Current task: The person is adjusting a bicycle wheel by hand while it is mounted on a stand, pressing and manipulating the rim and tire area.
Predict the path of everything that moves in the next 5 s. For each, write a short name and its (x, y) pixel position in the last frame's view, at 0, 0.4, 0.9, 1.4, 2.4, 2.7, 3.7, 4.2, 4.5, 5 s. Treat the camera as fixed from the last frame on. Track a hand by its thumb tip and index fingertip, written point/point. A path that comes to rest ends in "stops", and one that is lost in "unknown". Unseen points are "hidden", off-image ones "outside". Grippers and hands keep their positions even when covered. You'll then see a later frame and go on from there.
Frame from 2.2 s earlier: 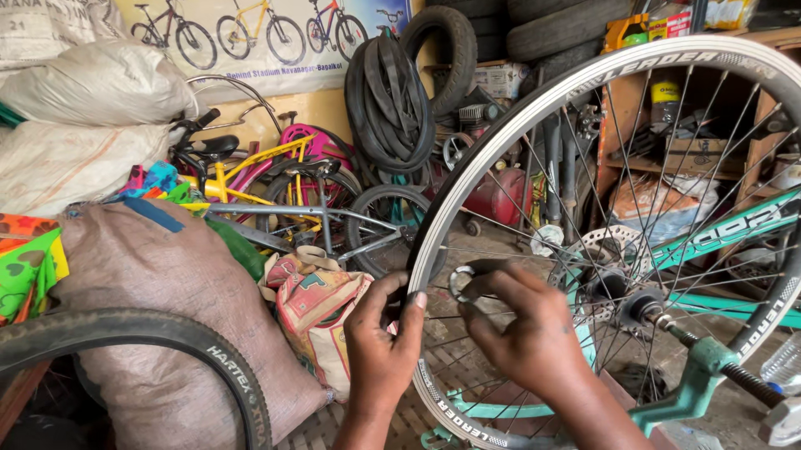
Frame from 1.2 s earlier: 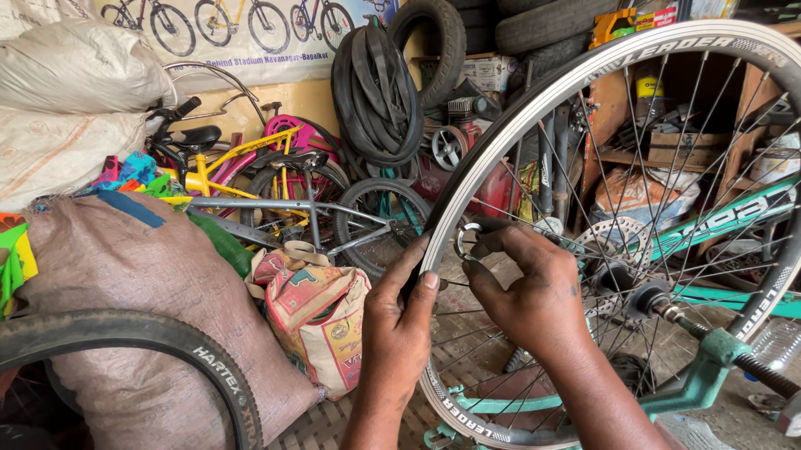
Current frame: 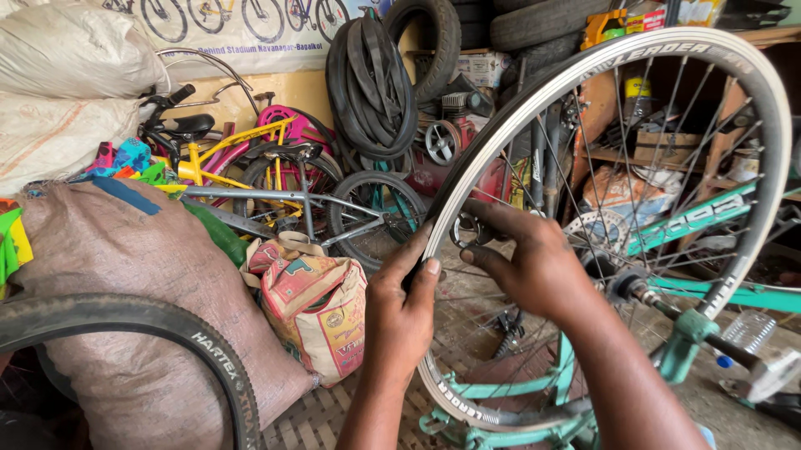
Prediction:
silver spoked bicycle wheel: (603, 250) (608, 263) (608, 252) (610, 259) (600, 258) (601, 260) (592, 257) (593, 264) (593, 261) (599, 254)
small round metal spoke wrench: (466, 231) (469, 241) (469, 230) (470, 230) (467, 240) (482, 236) (459, 256) (463, 252) (470, 255) (465, 247)
left hand: (434, 260)/(429, 223) (439, 266)/(435, 231) (439, 264)/(434, 229) (440, 265)/(436, 228) (440, 278)/(435, 233) (440, 278)/(434, 235) (430, 275)/(428, 250) (433, 269)/(431, 244) (427, 271)/(429, 240) (428, 275)/(425, 246)
right hand: (468, 255)/(470, 199) (465, 246)/(467, 216) (466, 241)/(470, 206) (483, 224)/(480, 212) (465, 252)/(463, 206) (475, 251)/(487, 230) (454, 273)/(470, 264) (448, 270)/(464, 236) (461, 265)/(476, 230) (456, 269)/(466, 222)

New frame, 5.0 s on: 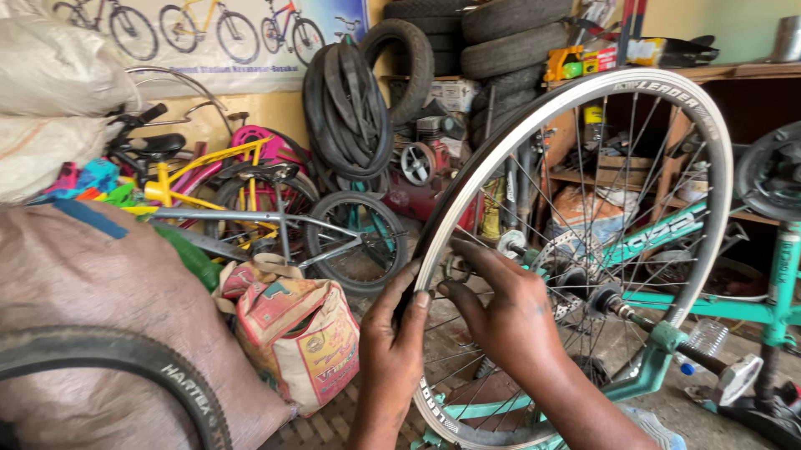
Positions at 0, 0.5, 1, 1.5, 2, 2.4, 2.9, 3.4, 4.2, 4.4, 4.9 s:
silver spoked bicycle wheel: (576, 273) (570, 273) (560, 274) (560, 267) (576, 271) (577, 278) (577, 278) (577, 278) (573, 276) (571, 273) (567, 271)
small round metal spoke wrench: (457, 267) (468, 255) (481, 246) (472, 236) (479, 237) (500, 229) (468, 225) (461, 244) (449, 271) stops
left hand: (421, 295)/(417, 266) (437, 281)/(437, 248) (440, 261)/(440, 235) (441, 254)/(439, 234) (442, 260)/(437, 242) (361, 323)/(348, 304) (319, 363)/(309, 349) (318, 405)/(312, 388) (428, 287)/(421, 245) (422, 290)/(419, 252) (418, 295)/(414, 257)
right hand: (448, 289)/(458, 244) (461, 274)/(463, 235) (475, 256)/(488, 228) (459, 244)/(478, 217) (462, 247)/(474, 220) (483, 240)/(504, 202) (455, 241)/(473, 204) (448, 243)/(460, 200) (441, 286)/(450, 239) (439, 286)/(445, 238) (436, 280)/(454, 261)

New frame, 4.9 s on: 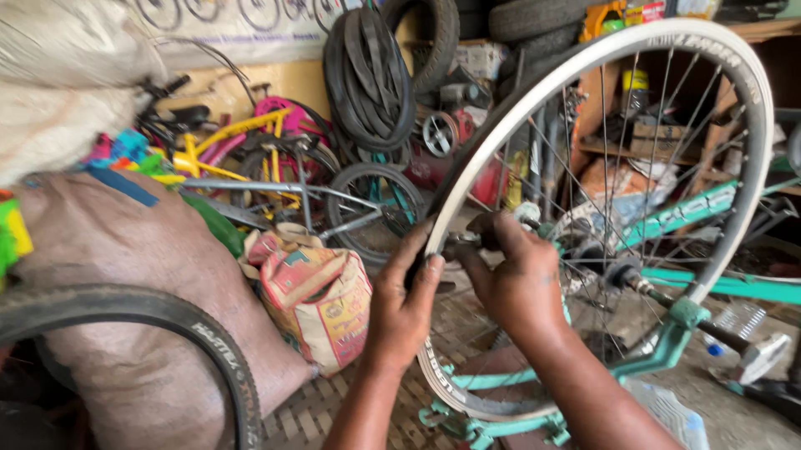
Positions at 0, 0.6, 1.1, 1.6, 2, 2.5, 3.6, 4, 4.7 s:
small round metal spoke wrench: (464, 238) (465, 259) (452, 248) (454, 243) (454, 248) (453, 243) (445, 246) (457, 244) (448, 251)
left hand: (436, 259)/(433, 222) (426, 271)/(414, 247) (431, 267)/(419, 251) (429, 267)/(420, 249) (421, 263)/(420, 230) (420, 258)/(425, 230) (419, 256)/(435, 256) (417, 261)/(432, 260) (418, 254)/(435, 246)
right hand: (454, 245)/(473, 226) (477, 250)/(482, 236) (463, 238)/(465, 229) (459, 250)/(457, 231) (464, 240)/(458, 225) (452, 256)/(457, 227) (457, 243)/(452, 228) (480, 252)/(474, 236) (460, 268)/(455, 249)

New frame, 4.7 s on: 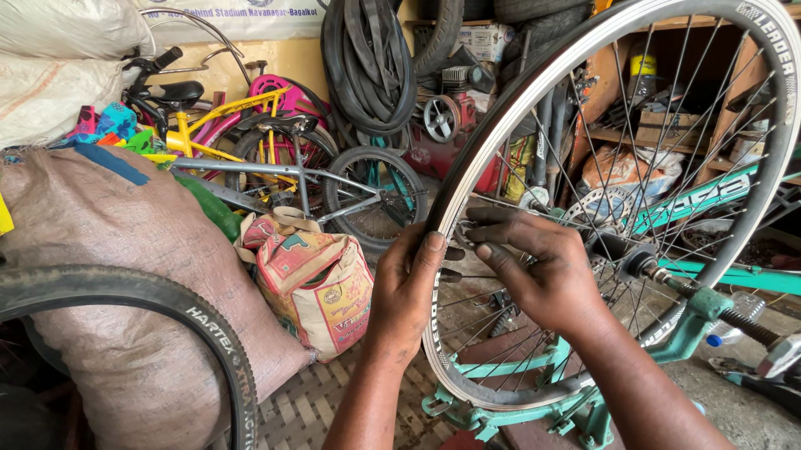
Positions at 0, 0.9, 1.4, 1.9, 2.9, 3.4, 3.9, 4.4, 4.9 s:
small round metal spoke wrench: (466, 234) (465, 235) (463, 240) (506, 207) (473, 236) (464, 234) (464, 232) (465, 239) (463, 239)
left hand: (435, 237)/(450, 230) (434, 235)/(448, 224) (434, 233)/(446, 223) (441, 265)/(440, 224) (443, 255)/(440, 214) (439, 255)/(436, 215) (440, 255)/(437, 215) (440, 262)/(435, 219) (437, 265)/(432, 224)
right hand: (478, 252)/(474, 232) (461, 253)/(468, 210) (460, 254)/(465, 211) (501, 226)/(514, 181) (462, 248)/(476, 209) (463, 251)/(470, 213) (473, 219)/(470, 221) (466, 219)/(457, 223) (468, 226)/(461, 239)

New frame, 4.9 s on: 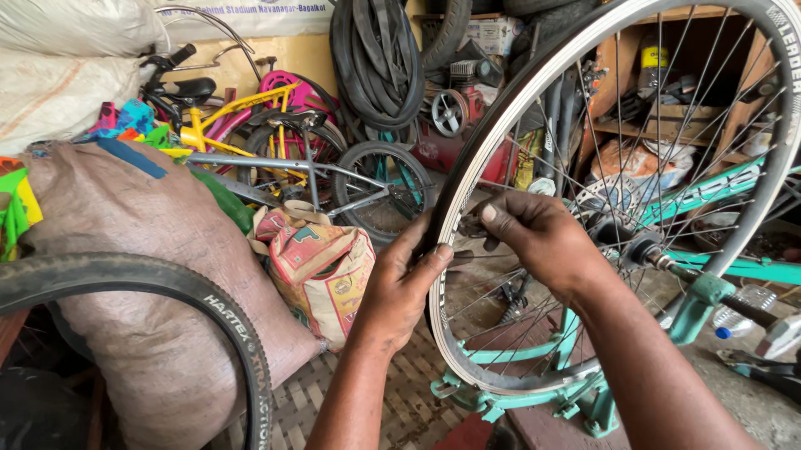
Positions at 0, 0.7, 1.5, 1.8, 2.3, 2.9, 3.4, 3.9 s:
small round metal spoke wrench: (473, 225) (478, 208) (482, 213) (481, 211) (480, 214) (478, 223) (477, 217) (483, 216)
left hand: (447, 250)/(442, 210) (454, 252)/(452, 216) (449, 227)/(452, 196) (447, 226)/(451, 196) (447, 229)/(449, 196) (451, 235)/(450, 202) (449, 233)/(453, 204) (449, 234)/(454, 208)
right hand: (478, 212)/(472, 225) (494, 198)/(486, 205) (489, 223)/(493, 212) (489, 225)/(493, 220) (482, 233)/(477, 190) (473, 227)/(472, 201) (480, 224)/(467, 199) (471, 228)/(486, 215)

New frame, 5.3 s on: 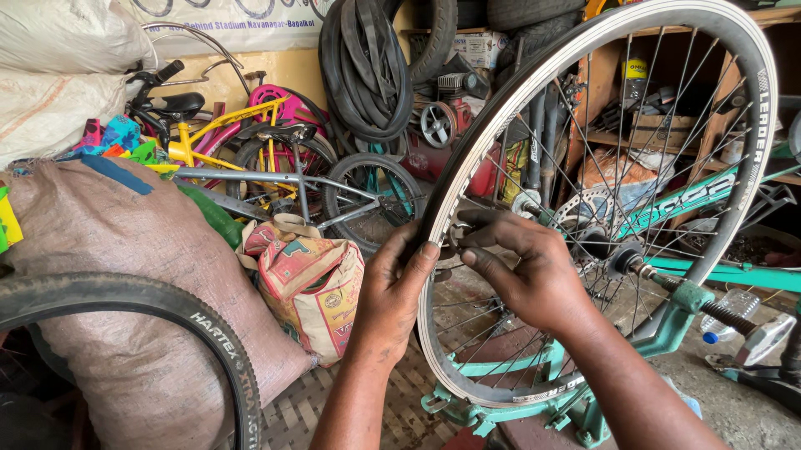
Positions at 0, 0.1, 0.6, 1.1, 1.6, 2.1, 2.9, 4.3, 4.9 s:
right hand: (463, 257)/(467, 241) (467, 259)/(469, 230) (456, 251)/(461, 214) (461, 217)/(463, 221) (472, 237)/(481, 239) (458, 246)/(472, 216) (455, 241)/(470, 235) (472, 262)/(475, 243) (472, 229)/(465, 209)

